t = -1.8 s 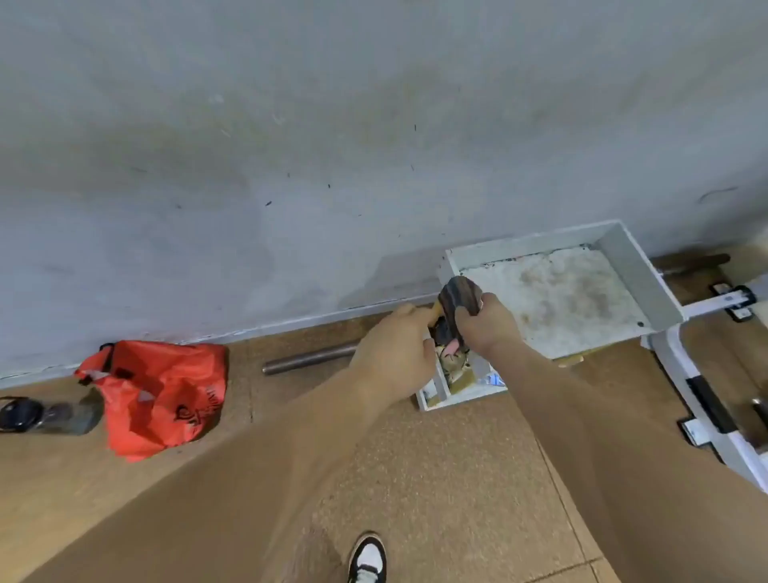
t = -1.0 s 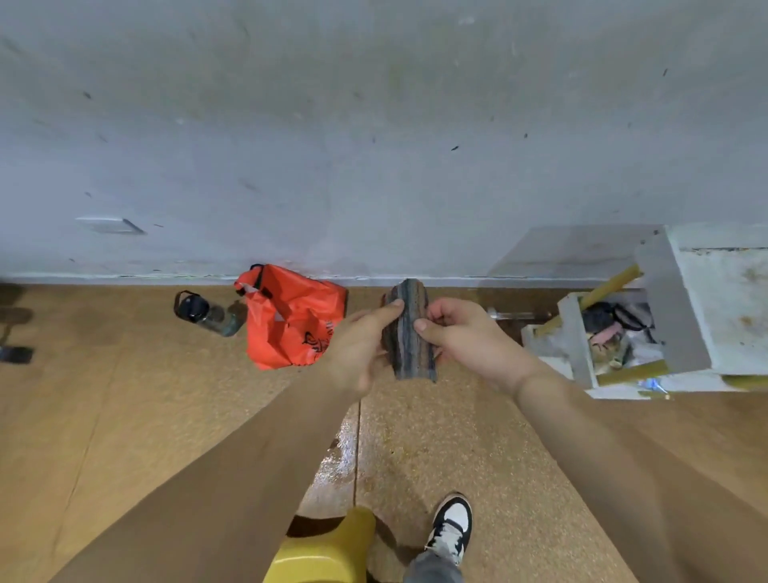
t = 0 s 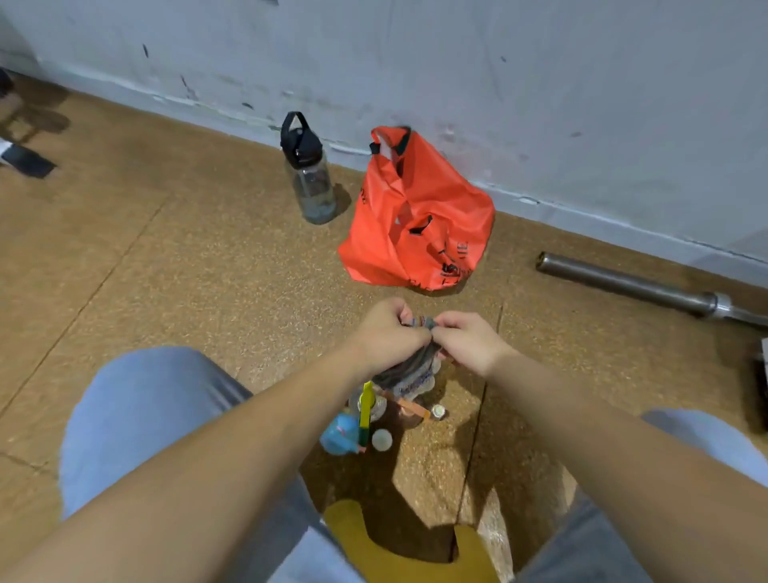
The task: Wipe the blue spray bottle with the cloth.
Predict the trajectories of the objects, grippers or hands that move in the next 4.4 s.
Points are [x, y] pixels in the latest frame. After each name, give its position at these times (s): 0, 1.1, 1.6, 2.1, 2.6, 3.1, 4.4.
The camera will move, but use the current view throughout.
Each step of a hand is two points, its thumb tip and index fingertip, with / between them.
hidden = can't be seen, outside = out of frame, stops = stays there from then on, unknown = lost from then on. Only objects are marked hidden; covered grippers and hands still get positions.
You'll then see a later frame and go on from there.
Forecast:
gray striped cloth: [409, 364] [352, 413] [296, 412] [322, 400] [526, 358] [482, 284] [563, 333]
blue spray bottle with pink trim: [341, 435] [341, 435] [327, 440] [326, 434] [503, 414] [519, 355] [560, 392]
left hand: [423, 337]/[408, 327] [368, 397]/[359, 388] [307, 394]/[285, 397] [336, 372]/[328, 379] [578, 305]/[554, 320] [512, 201]/[473, 236] [578, 290]/[573, 298]
right hand: [436, 336]/[434, 347] [395, 388]/[396, 401] [332, 442]/[341, 431] [351, 411]/[372, 411] [582, 378]/[594, 384] [579, 321]/[570, 321] [612, 300]/[598, 309]

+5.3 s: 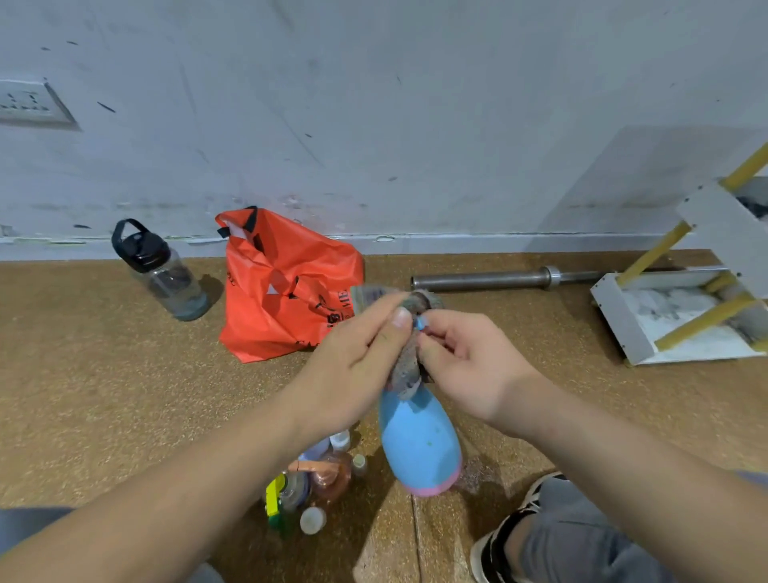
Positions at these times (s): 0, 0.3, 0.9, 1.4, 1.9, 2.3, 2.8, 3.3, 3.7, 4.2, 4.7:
gray striped cloth: [403, 337] [440, 350] [394, 336] [381, 337] [374, 323] [374, 318] [396, 332] [374, 324] [384, 346] [401, 352] [415, 339]
blue spray bottle with pink trim: [419, 430] [438, 446] [417, 422] [423, 403] [404, 406] [410, 377] [389, 416] [390, 386] [413, 345] [412, 346] [428, 313]
left hand: [404, 311]/[422, 324] [433, 349]/[439, 306] [396, 307]/[426, 305] [372, 297]/[393, 310] [369, 289]/[390, 297] [346, 275]/[358, 312] [422, 339]/[397, 316] [374, 313]/[414, 318] [370, 314]/[399, 340] [418, 335]/[417, 317] [439, 368]/[393, 282]
right hand: [417, 343]/[416, 361] [436, 346]/[427, 358] [406, 313]/[403, 337] [424, 291]/[415, 313] [417, 286]/[401, 297] [438, 263]/[428, 284] [418, 277]/[420, 302] [431, 267]/[426, 286] [465, 243]/[455, 266] [461, 257]/[454, 276] [449, 253]/[458, 264]

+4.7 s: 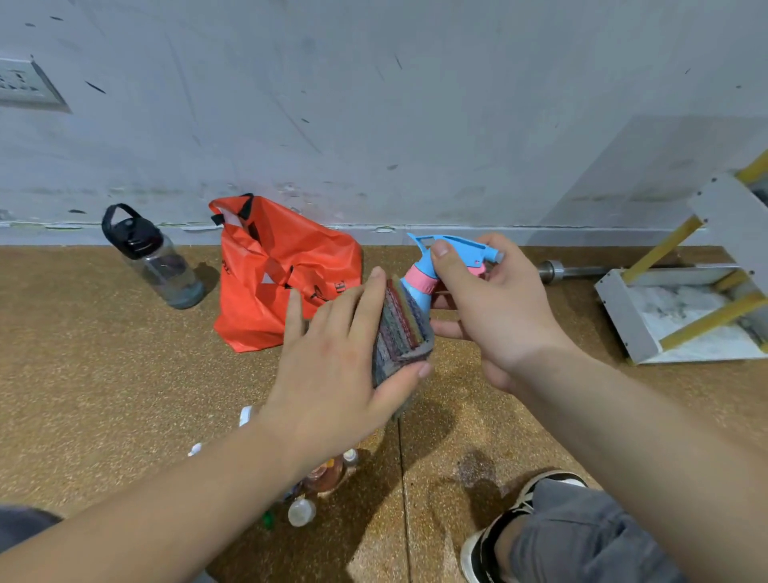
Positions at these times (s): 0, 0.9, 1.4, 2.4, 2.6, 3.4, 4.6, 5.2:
gray striped cloth: [400, 333] [377, 333] [371, 321] [394, 349] [371, 321] [378, 336] [337, 339] [384, 365]
blue spray bottle with pink trim: [414, 307] [407, 316] [378, 372] [376, 374] [387, 361] [351, 408] [420, 375] [410, 360]
left hand: [424, 364]/[379, 273] [369, 300]/[383, 331] [370, 298]/[382, 329] [396, 341]/[403, 316] [365, 304]/[382, 331] [376, 300]/[378, 303] [352, 252]/[371, 274] [373, 302]/[402, 318]
right hand: [437, 243]/[447, 255] [460, 247]/[462, 259] [422, 273]/[436, 281] [429, 270]/[442, 285] [432, 262]/[444, 279] [390, 319]/[376, 318] [393, 283]/[396, 306] [410, 267]/[405, 275]

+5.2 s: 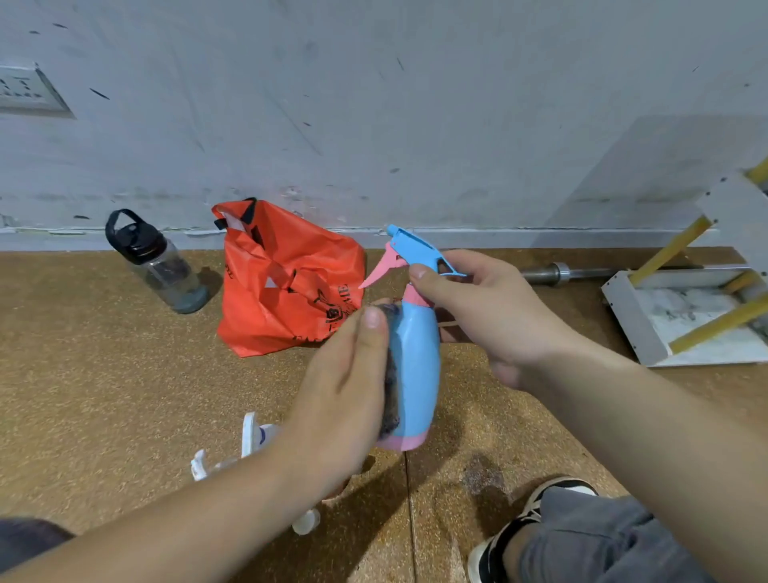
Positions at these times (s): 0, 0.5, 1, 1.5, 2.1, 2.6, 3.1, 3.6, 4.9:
gray striped cloth: [389, 373] [385, 347] [338, 354] [385, 361] [374, 348] [378, 342] [372, 358] [406, 342] [376, 306]
blue spray bottle with pink trim: [415, 367] [393, 358] [397, 331] [409, 314] [407, 319] [412, 306] [411, 320] [419, 294] [398, 375]
left hand: [377, 307]/[407, 323] [400, 313]/[392, 295] [346, 305]/[371, 318] [392, 314]/[411, 317] [345, 300]/[369, 330] [356, 294]/[376, 298] [351, 306]/[378, 338] [416, 350]/[405, 308] [388, 301]/[400, 319]
right hand: [414, 271]/[409, 279] [415, 262]/[426, 288] [452, 244]/[455, 264] [411, 281]/[423, 303] [449, 249]/[454, 270] [467, 240]/[464, 258] [467, 260]/[462, 281] [419, 296]/[424, 316] [425, 270]/[422, 287]

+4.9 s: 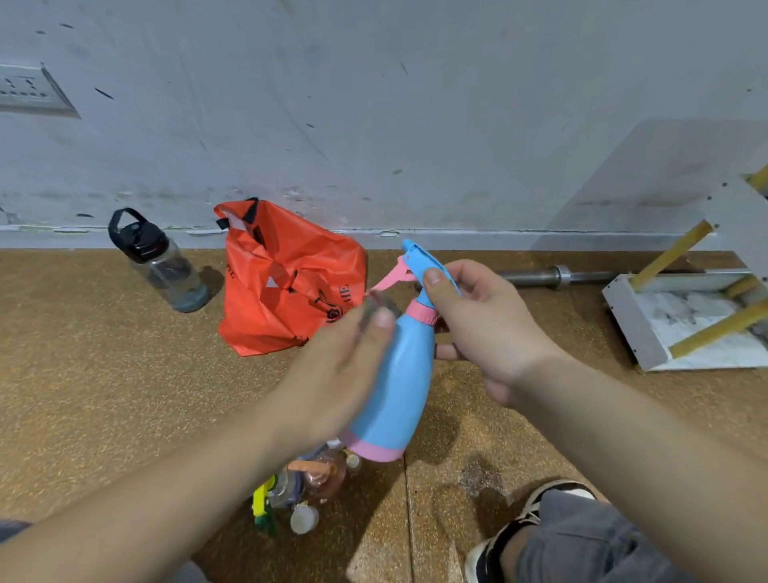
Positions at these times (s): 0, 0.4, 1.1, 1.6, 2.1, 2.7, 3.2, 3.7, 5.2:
gray striped cloth: [377, 308] [369, 317] [348, 341] [401, 351] [331, 304] [343, 346] [326, 360] [315, 343] [331, 360]
blue spray bottle with pink trim: [397, 376] [398, 356] [393, 367] [338, 307] [371, 313] [378, 343] [380, 343] [377, 335] [363, 367]
left hand: [389, 303]/[400, 321] [372, 322]/[391, 331] [360, 299]/[371, 293] [383, 377]/[393, 352] [340, 277]/[342, 296] [337, 302]/[346, 329] [329, 315]/[351, 328] [316, 303]/[317, 338] [357, 304]/[369, 340]
right hand: [426, 272]/[422, 289] [433, 261]/[428, 278] [419, 270]/[413, 264] [393, 311]/[398, 336] [419, 294]/[415, 318] [427, 293]/[427, 327] [446, 280]/[436, 306] [435, 298]/[439, 310] [410, 320]/[417, 330]

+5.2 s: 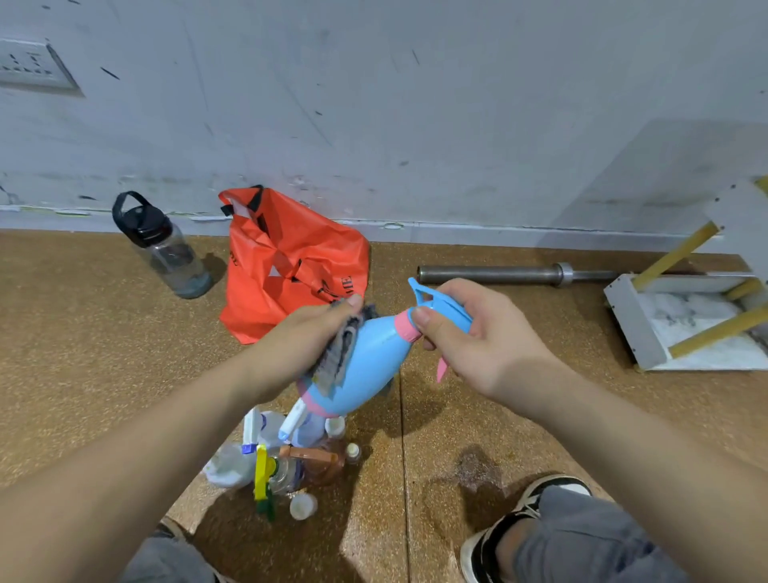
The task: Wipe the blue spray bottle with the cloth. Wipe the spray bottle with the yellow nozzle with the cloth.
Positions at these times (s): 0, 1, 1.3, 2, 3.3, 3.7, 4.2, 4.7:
gray striped cloth: [338, 349] [380, 365] [376, 358] [390, 374] [426, 370] [353, 394] [192, 428] [197, 450]
blue spray bottle with pink trim: [370, 357] [362, 310] [371, 306] [423, 389] [505, 350] stops
left hand: [365, 294]/[376, 330] [370, 326]/[405, 330] [364, 303]/[400, 321] [396, 335]/[387, 374] [431, 343]/[427, 344] [353, 350]/[353, 371] [188, 450]/[186, 437] [202, 459]/[186, 447]
right hand: [419, 310]/[426, 321] [385, 333]/[394, 329] [394, 311]/[399, 317] [446, 338]/[447, 360] [487, 359]/[497, 363] [379, 375]/[381, 375] [276, 423]/[279, 437] [243, 499]/[269, 506]

